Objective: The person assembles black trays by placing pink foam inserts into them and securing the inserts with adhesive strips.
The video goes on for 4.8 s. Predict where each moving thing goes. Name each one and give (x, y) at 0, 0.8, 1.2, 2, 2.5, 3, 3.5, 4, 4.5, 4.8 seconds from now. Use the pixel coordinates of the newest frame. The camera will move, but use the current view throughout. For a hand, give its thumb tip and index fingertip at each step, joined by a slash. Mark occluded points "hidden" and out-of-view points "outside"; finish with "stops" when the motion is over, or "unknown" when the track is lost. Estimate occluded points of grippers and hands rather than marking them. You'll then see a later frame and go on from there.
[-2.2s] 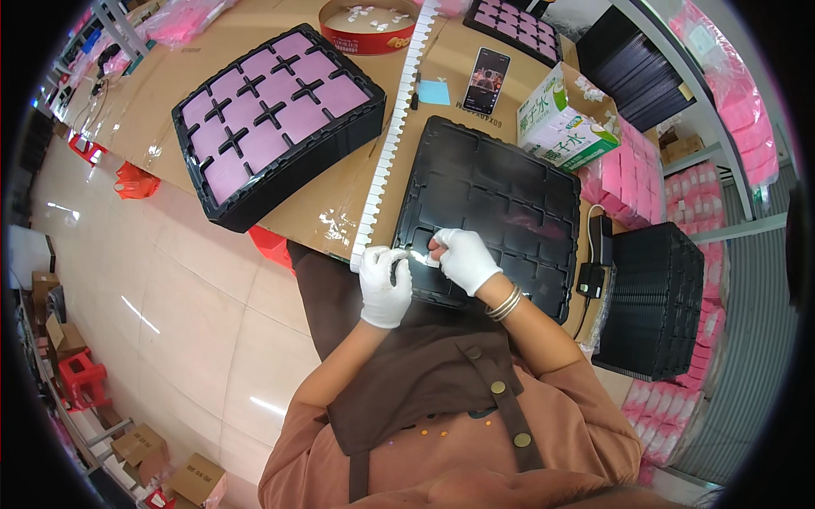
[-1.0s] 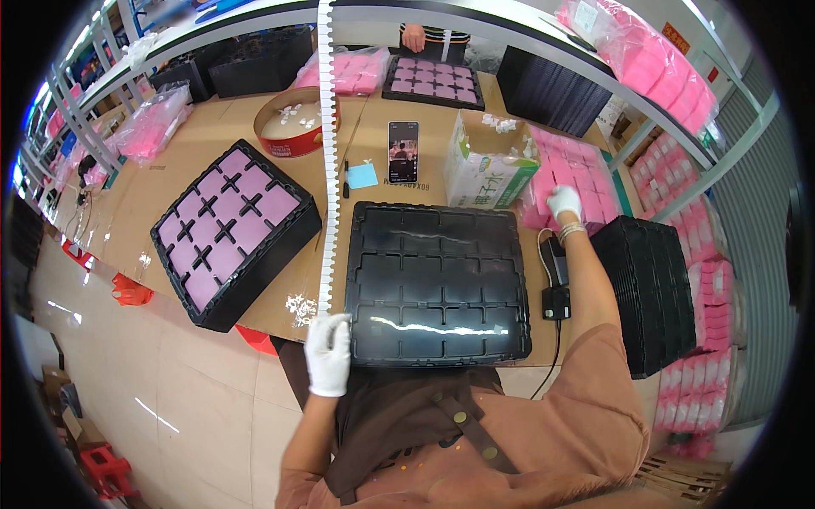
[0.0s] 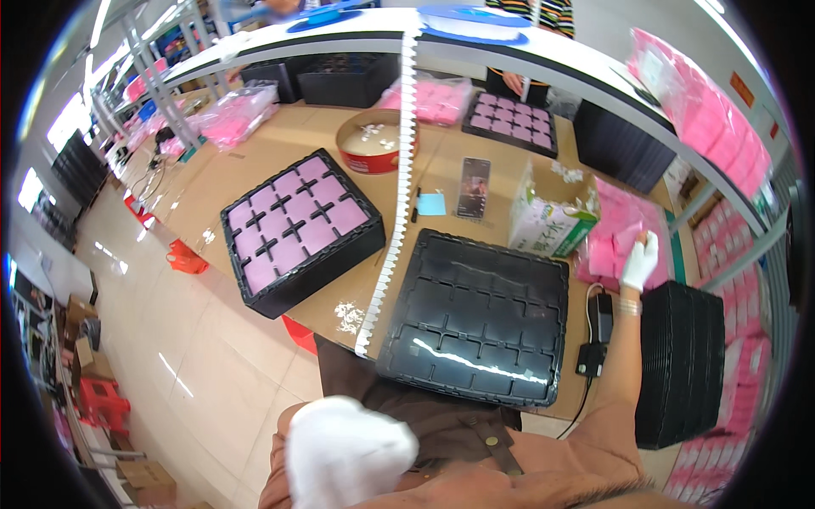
black plastic tray: (481, 312) (481, 312) (481, 312) (481, 312) (481, 312) (481, 312) (483, 316) (288, 219) (292, 223) (289, 227)
pink foam insert sheet: (620, 232) (490, 314) (483, 317) (480, 319) (479, 317) (479, 317) (483, 316) (288, 219) (292, 223) (289, 227)
left hand: (347, 475)/(359, 475) (434, 293)/(435, 289) (432, 299)/(427, 262) (469, 295)/(462, 265) (433, 337)/(440, 300) (409, 385)/(414, 363) (389, 348)/(379, 332) (241, 297)/(231, 281) (240, 283)/(228, 276) (358, 322)/(345, 313)
right hand: (640, 236)/(638, 237) (455, 368)/(458, 361) (546, 314)/(551, 306) (539, 279)/(538, 273) (545, 300)/(543, 302) (523, 364)/(523, 366) (570, 342)/(571, 346) (470, 307)/(465, 300) (452, 314)/(448, 313) (456, 318)/(451, 318)

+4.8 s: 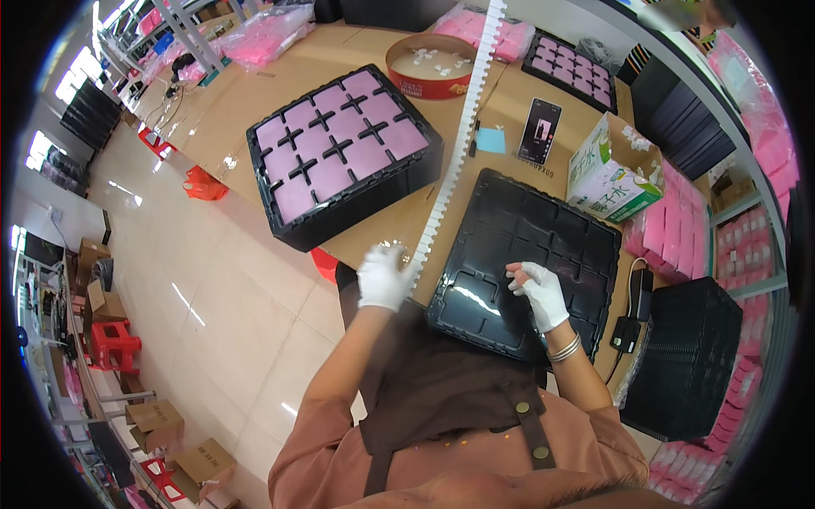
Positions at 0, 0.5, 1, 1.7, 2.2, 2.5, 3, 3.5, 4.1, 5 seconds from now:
long strip of white adhesive tabs: (462, 146) (451, 166) (446, 170) (451, 164) (454, 153) (455, 151) (449, 154) (449, 165) (454, 165) (463, 148)
small white adhesive tab: hidden hidden hidden hidden (440, 287) (505, 205) stops
small white adhesive tab: hidden hidden hidden hidden hidden hidden (421, 288) (449, 298) (458, 299) (469, 301)
small white adhesive tab: hidden hidden hidden hidden hidden hidden hidden hidden (435, 293) (574, 252)
left hand: (407, 260)/(394, 248) (414, 292)/(391, 281) (378, 257)/(382, 247) (381, 254)/(414, 254) (396, 262)/(406, 257) (391, 260)/(400, 251) (394, 265)/(401, 256) (393, 269)/(400, 267) (418, 278)/(426, 276) (440, 273)/(444, 277)
right hand: (519, 270)/(511, 269) (475, 279)/(468, 279) (417, 294)/(414, 287) (431, 290)/(431, 287) (454, 280)/(455, 276) (511, 203)/(514, 206) (428, 291)/(427, 289) (460, 293)/(460, 289) (440, 299)/(440, 296) (572, 251)/(580, 235)

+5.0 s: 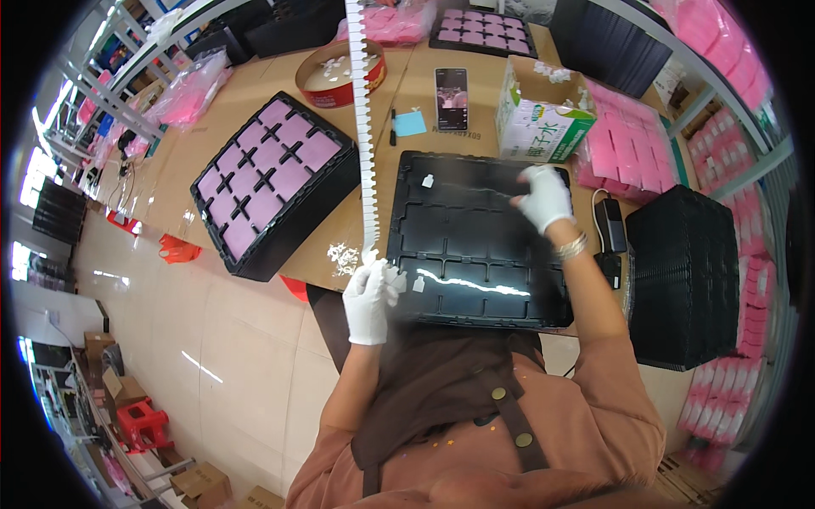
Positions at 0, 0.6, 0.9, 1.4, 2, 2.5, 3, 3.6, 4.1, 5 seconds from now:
long strip of white adhesive tabs: (364, 140) (363, 154) (358, 164) (346, 161) (344, 149) (364, 144) stops
small white adhesive tab: (517, 204) (544, 194) (544, 194) (544, 194) (544, 194) (545, 194) (521, 193) hidden hidden hidden
small white adhesive tab: hidden (396, 287) (477, 276) (545, 295) (551, 202) hidden hidden hidden hidden hidden
left hand: (378, 264)/(385, 267) (379, 277)/(382, 267) (340, 293)/(347, 289) (355, 303)/(357, 300) (368, 310)/(362, 302) (376, 297)/(373, 287) (400, 292)/(396, 279) stops
right hand: (517, 203)/(520, 185) (405, 292)/(405, 288) (490, 275)/(489, 276) (554, 286)/(553, 286) (553, 199)/(553, 199) (551, 193)/(552, 193) (536, 189)/(532, 189) (441, 181)/(439, 182) (440, 181)/(440, 179) (433, 281)/(432, 277)

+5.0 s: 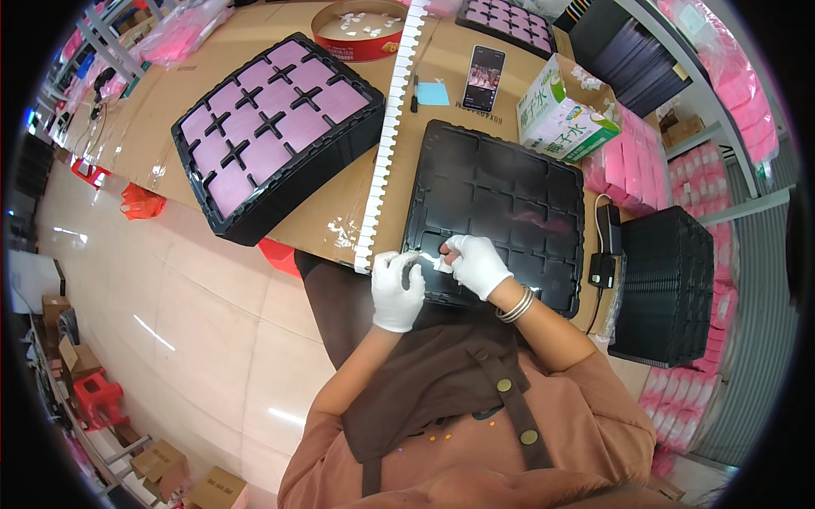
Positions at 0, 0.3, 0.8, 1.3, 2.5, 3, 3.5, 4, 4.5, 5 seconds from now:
pink foam insert sheet: hidden hidden hidden hidden (636, 153) (636, 153) (631, 152) (636, 148) (652, 159) (638, 153)
left hand: (414, 268)/(413, 256) (413, 269)/(412, 255) (411, 271)/(411, 257) (409, 269)/(408, 255) (405, 277)/(406, 263) (406, 273)/(407, 259) (405, 272)/(405, 258) (436, 222)/(446, 217) (554, 177)/(568, 204) (532, 174)/(544, 190)
right hand: (448, 261)/(445, 256) (443, 267)/(442, 264) (438, 260)/(440, 260) (589, 104)/(588, 100) (459, 82)/(494, 80) (468, 82)/(503, 83) (604, 175)/(608, 168) (650, 158)/(650, 159) (645, 193)/(668, 197) (608, 151)/(612, 142)

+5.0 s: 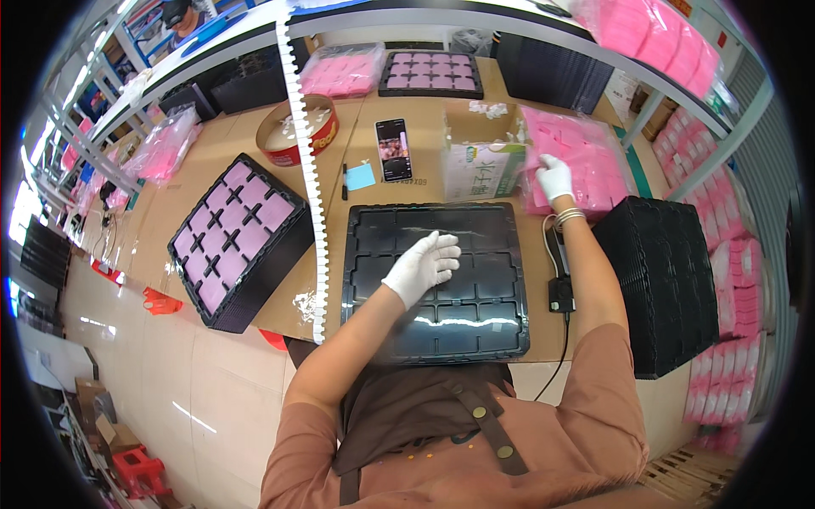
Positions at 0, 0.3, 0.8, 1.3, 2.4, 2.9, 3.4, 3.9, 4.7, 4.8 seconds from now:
black plastic tray: (434, 280) (434, 280) (434, 280) (434, 280) (434, 280) (434, 280) (416, 275) (224, 238) (235, 237) (235, 237)
pink foam insert sheet: (573, 155) (594, 137) (460, 279) (429, 281) (430, 284) (430, 284) (416, 275) (224, 238) (235, 237) (235, 237)
long strip of white adhesive tabs: (311, 172) (311, 172) (311, 172) (311, 172) (311, 172) (311, 172) (311, 172) (311, 172) (296, 228) (276, 233)
left hand: (433, 233)/(455, 242) (409, 232)/(446, 245) (413, 300)/(407, 271) (371, 268)/(374, 270) (401, 262)/(385, 231) (359, 365)/(368, 344) (329, 340)/(311, 323) (189, 308)/(181, 302) (314, 308)/(318, 308) (302, 298)/(309, 299)
right hand: (540, 168)/(543, 156) (595, 149)/(591, 153) (424, 330)/(410, 319) (481, 293)/(480, 285) (483, 223)/(479, 220) (494, 312)/(502, 323) (529, 277)/(526, 277) (320, 236)/(332, 220) (328, 255)/(326, 247) (331, 302)/(328, 294)

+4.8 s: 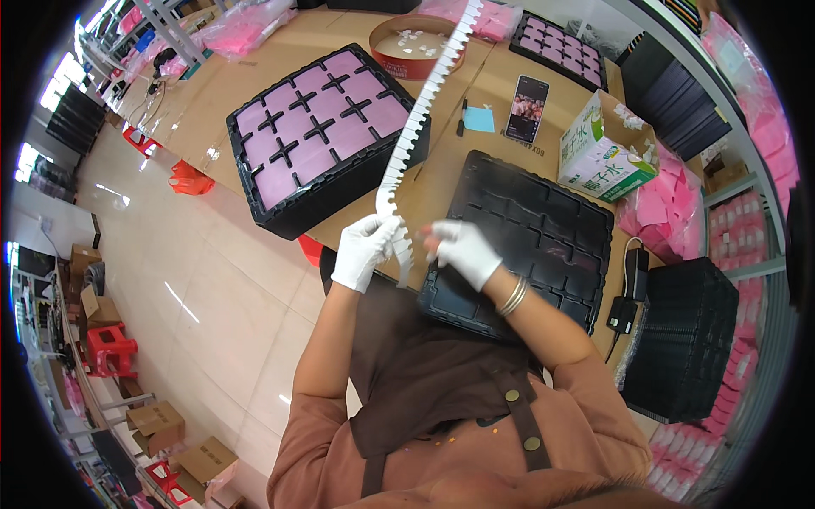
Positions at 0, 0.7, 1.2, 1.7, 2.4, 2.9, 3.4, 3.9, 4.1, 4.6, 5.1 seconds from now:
long strip of white adhesive tabs: (407, 140) (401, 142) (397, 147) (396, 158) (423, 145) (432, 133) (447, 140) (442, 156) (415, 156) (418, 148) (428, 140)
small white adhesive tab: hidden hidden (418, 259) (459, 282) stops
small white adhesive tab: hidden hidden hidden hidden (441, 262) (586, 231) (593, 231) stops
small white adhesive tab: hidden hidden hidden hidden hidden hidden (454, 253) (475, 290) (559, 303) (565, 322) (587, 245)
left hand: (398, 222)/(403, 226) (368, 202)/(377, 206) (387, 212)/(396, 214) (378, 219)/(388, 221) (420, 233)/(424, 229) (419, 230)/(422, 228) (445, 238)/(448, 234) (427, 254)/(433, 254) (383, 280)/(388, 278) (391, 284)/(388, 280) (382, 292)/(382, 285)
right hand: (429, 238)/(424, 227) (494, 187)/(495, 186) (424, 256)/(422, 251) (466, 277)/(467, 274) (447, 265)/(447, 263) (588, 228)/(592, 226) (464, 260)/(460, 252) (490, 291)/(492, 291) (565, 303)/(564, 302) (575, 319)/(576, 318) (591, 243)/(590, 243)

